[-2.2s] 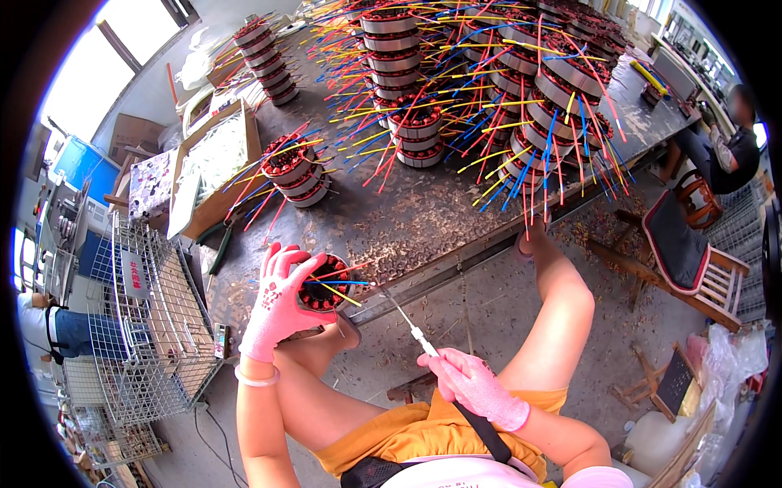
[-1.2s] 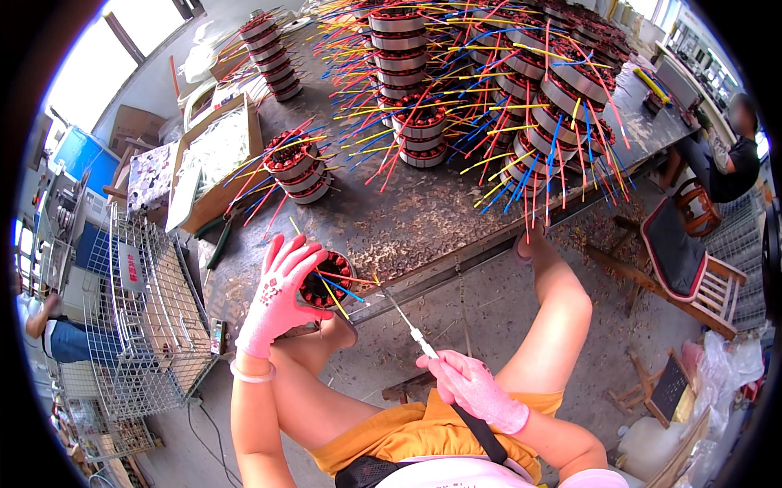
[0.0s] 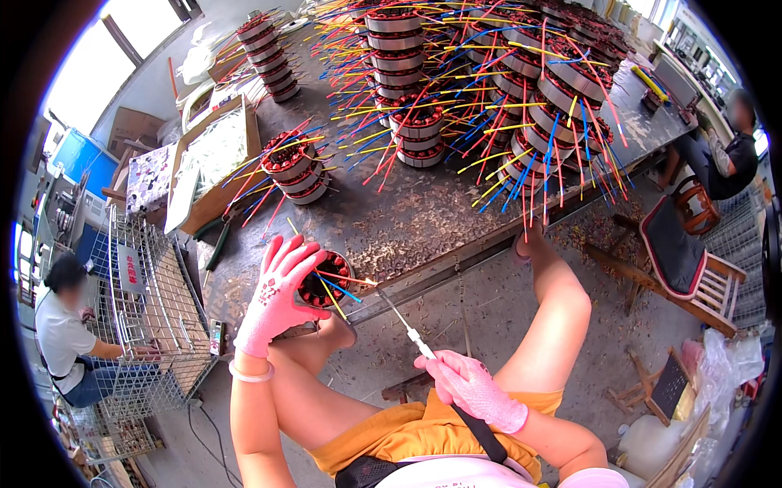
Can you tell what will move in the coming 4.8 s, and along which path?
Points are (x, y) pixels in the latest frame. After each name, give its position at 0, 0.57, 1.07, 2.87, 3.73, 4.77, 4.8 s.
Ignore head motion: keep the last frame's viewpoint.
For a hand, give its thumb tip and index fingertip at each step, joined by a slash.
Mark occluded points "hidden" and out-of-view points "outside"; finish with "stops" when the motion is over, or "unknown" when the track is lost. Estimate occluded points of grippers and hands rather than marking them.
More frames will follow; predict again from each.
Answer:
gas torch with thin metal nozzle: (417, 338) (417, 338) (418, 338) (417, 337) (465, 321) stops
motor stator with colored wire leads: (320, 279) hidden hidden hidden (265, 225) (279, 149) (279, 149)
right hand: (430, 362)/(417, 366) (432, 363)/(418, 365) (433, 361)/(418, 364) (431, 362)/(418, 367) (476, 347)/(460, 349) (476, 342)/(458, 341) (476, 342)/(457, 341)

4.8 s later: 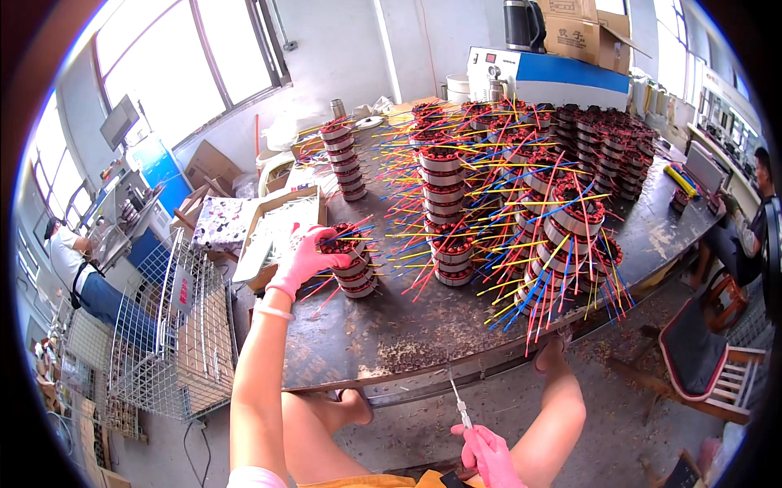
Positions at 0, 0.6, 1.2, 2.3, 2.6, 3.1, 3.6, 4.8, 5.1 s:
gas torch with thin metal nozzle: (462, 410) (474, 410) (490, 410) (417, 428) stops
motor stator with colored wire leads: (450, 243) (450, 243) (444, 261) (349, 353) stops
left hand: (346, 261)/(334, 236) (384, 252)/(375, 228) (461, 290)/(434, 233) (355, 378)/(349, 328) stops
right hand: (467, 431)/(453, 429) (478, 432)/(464, 432) (493, 434)/(477, 433) (423, 448)/(416, 447) stops

